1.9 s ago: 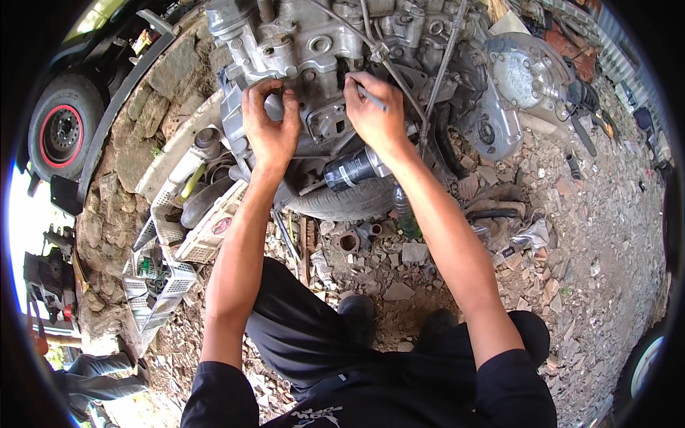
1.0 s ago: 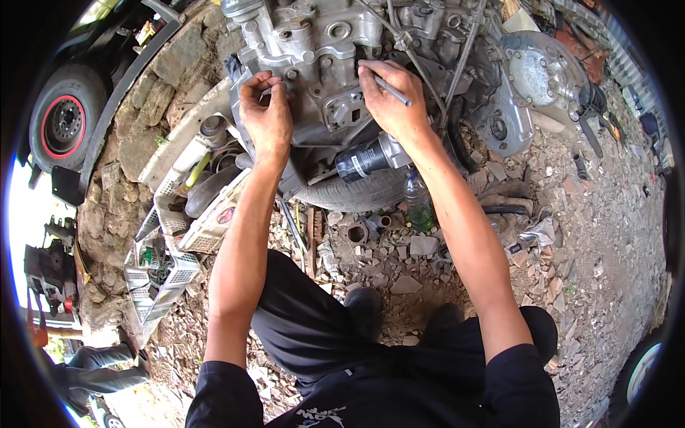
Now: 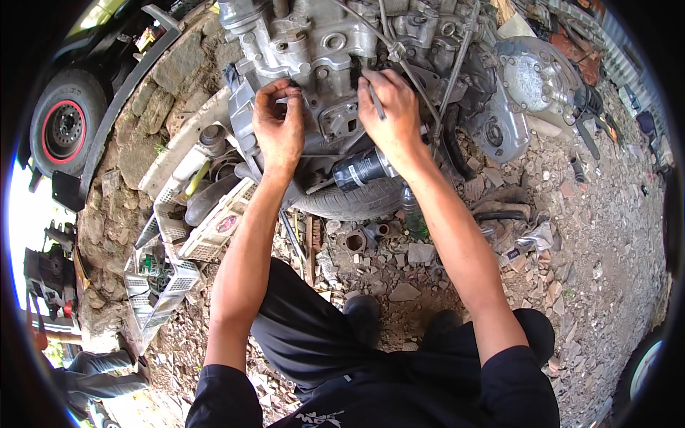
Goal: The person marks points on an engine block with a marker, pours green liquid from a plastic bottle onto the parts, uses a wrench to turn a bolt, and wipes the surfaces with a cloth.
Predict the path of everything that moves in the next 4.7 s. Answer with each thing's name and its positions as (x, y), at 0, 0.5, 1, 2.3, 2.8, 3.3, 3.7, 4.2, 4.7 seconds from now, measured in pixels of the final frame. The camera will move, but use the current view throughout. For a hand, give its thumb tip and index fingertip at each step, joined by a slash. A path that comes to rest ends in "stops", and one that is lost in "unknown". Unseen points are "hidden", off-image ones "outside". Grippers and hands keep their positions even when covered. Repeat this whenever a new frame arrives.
slim metal hand tool: (376, 101) (388, 103) (374, 107) (397, 111) (395, 104) (386, 115) (379, 108) (395, 106) (390, 115)
left hand: (296, 91)/(287, 83) (300, 95)/(291, 87) (304, 97)/(296, 87) (323, 103)/(316, 102) (330, 107)/(322, 108) stops
right hand: (363, 83)/(366, 73) (364, 87)/(364, 78) (361, 91)/(360, 78) (364, 93)/(363, 87) (364, 84)/(361, 78) (357, 95)/(355, 90) (359, 97)/(356, 92) (365, 90)/(362, 87) (364, 101)/(363, 101)

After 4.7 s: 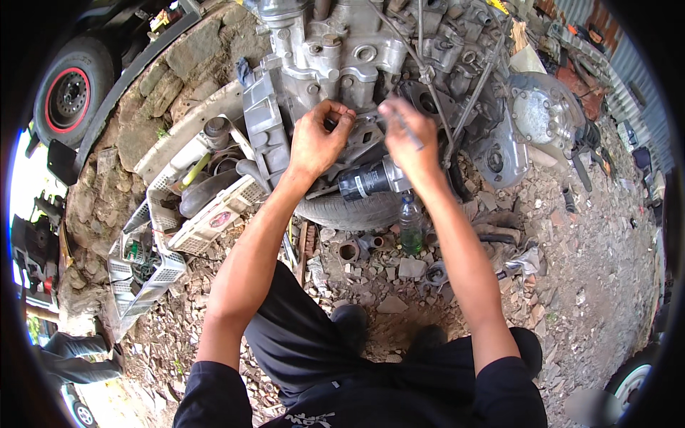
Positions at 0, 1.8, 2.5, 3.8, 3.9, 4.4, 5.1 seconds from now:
slim metal hand tool: (408, 131) (433, 120) (417, 127) (410, 137) (404, 128) (412, 133) (404, 128)
left hand: (350, 115)/(345, 115) (370, 107)/(363, 106) (366, 100)/(358, 96) (367, 107)/(360, 94) (365, 102)/(361, 94) (363, 109)/(365, 99) (366, 111)/(366, 101)
right hand: (385, 113)/(384, 113) (386, 112)/(390, 108) (387, 107)/(388, 107) (393, 124)/(393, 108) (394, 123)/(394, 104) (397, 115)/(394, 101) (393, 109)/(391, 95)

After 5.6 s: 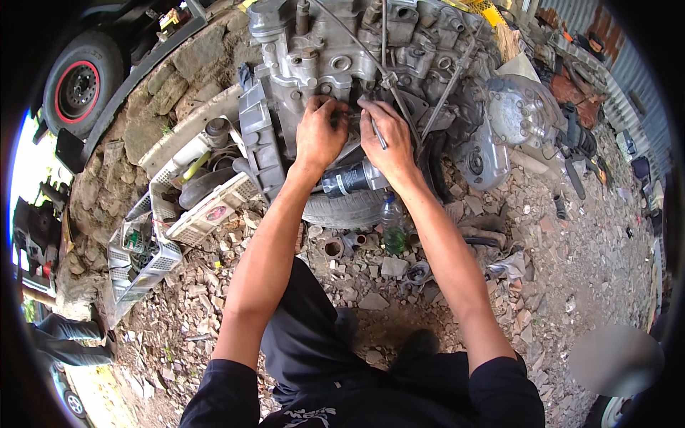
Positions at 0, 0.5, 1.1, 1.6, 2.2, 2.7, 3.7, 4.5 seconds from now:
slim metal hand tool: (378, 133) (378, 136) (374, 138) (386, 135) (365, 134) (366, 135) (400, 130) (405, 180)
left hand: (343, 116)/(344, 107) (341, 116)/(344, 108) (339, 118)/(339, 108) (338, 118)/(337, 109) (336, 119)/(336, 108) (334, 121)/(336, 109) (333, 120)/(333, 111) (384, 127)/(392, 145)
right hand: (366, 117)/(363, 102) (364, 121)/(359, 106) (362, 116)/(359, 113) (367, 112)/(360, 114) (354, 114)/(354, 114) (354, 114)/(355, 113) (374, 101)/(362, 103) (402, 182)/(409, 157)

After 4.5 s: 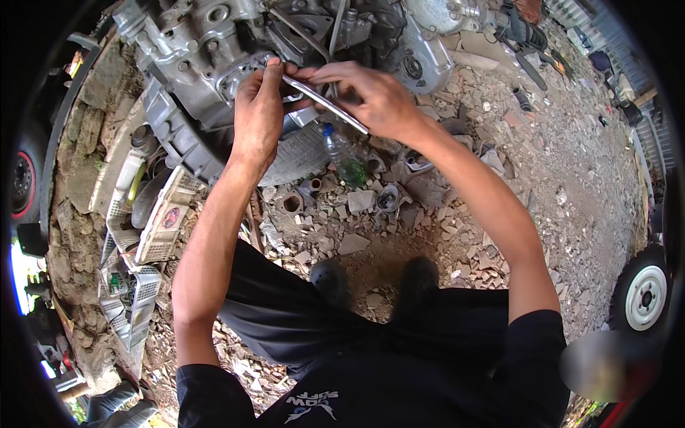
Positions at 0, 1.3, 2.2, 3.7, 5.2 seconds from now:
slim metal hand tool: (324, 103) (299, 160) (304, 90) (281, 59) (302, 60)
curved black rubber hose: hidden (402, 164) outside hidden outside
dirty brown cloth: (432, 182) (432, 182) (432, 182) (432, 182) (454, 86)
left hand: (276, 55)/(297, 71) (333, 120)/(318, 136) (325, 82)/(307, 104) (294, 58)/(296, 77) (314, 50)/(303, 49)
right hand: (322, 107)/(320, 76) (415, 171)/(414, 165) outside (384, 69)/(391, 75) (515, 18)/(500, 8)

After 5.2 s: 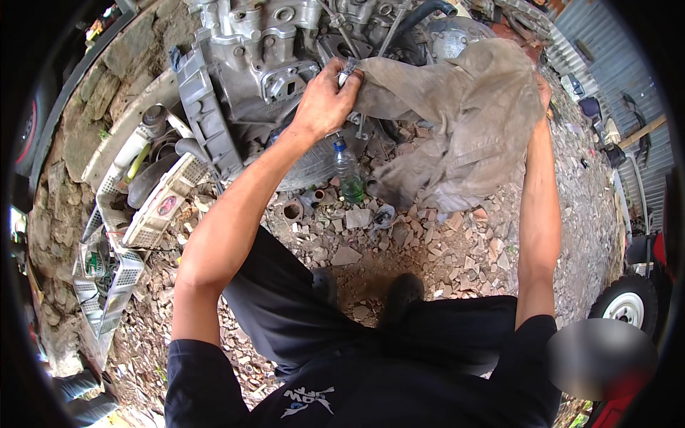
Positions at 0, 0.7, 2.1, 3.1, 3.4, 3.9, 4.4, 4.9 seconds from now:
slim metal hand tool: (345, 77) (289, 36) (282, 82) (237, 72) (236, 71) (238, 70) (242, 75) (272, 80)
dirty brown cloth: (471, 120) (450, 91) (337, 175) (334, 140) (327, 155) (340, 163) (341, 172) (324, 141)
left hand: (359, 71)/(344, 67) (306, 20)/(315, 53) (310, 68)/(292, 94) (262, 54)/(262, 74) (263, 54)/(263, 73) (264, 53)/(261, 75) (270, 58)/(264, 84) (293, 75)/(296, 77)
right hand: (518, 70)/(507, 60) (519, 48)/(506, 37) (307, 121)/(316, 132) (282, 77)/(299, 59) (281, 79)/(295, 66) (307, 84)/(312, 72) (308, 88)/(320, 87) (328, 66)/(317, 63)

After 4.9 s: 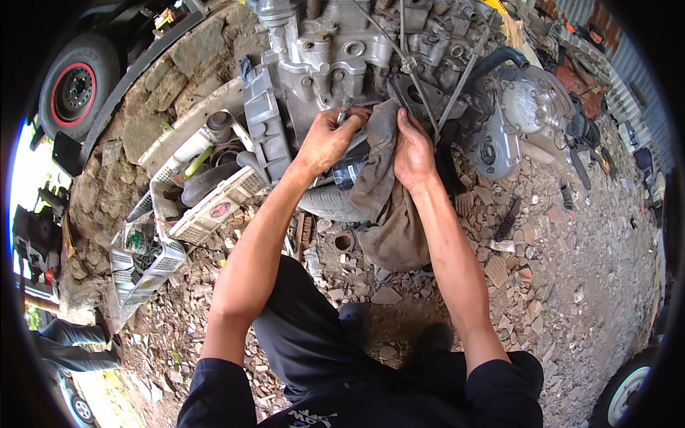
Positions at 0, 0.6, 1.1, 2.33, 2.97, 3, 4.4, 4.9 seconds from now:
slim metal hand tool: (341, 117) (348, 121) (355, 122) (345, 126) (328, 109) (327, 109) (307, 101) (307, 107)
dirty brown cloth: (385, 198) (385, 200) (390, 207) (385, 212) (391, 209) (391, 209) (378, 188) (372, 183)
left hand: (363, 116)/(365, 117) (378, 129)/(365, 133) (378, 132)/(367, 129) (372, 130)/(358, 137) (348, 99)/(351, 112) (348, 97)/(351, 110) (330, 88)/(335, 107) (331, 93)/(334, 108)
right hand: (399, 111)/(387, 105) (402, 137)/(408, 128) (377, 147)/(383, 159) (360, 159)/(380, 132) (383, 117)/(380, 96) (381, 111)/(379, 89) (370, 79)/(371, 86) (365, 94)/(362, 97)

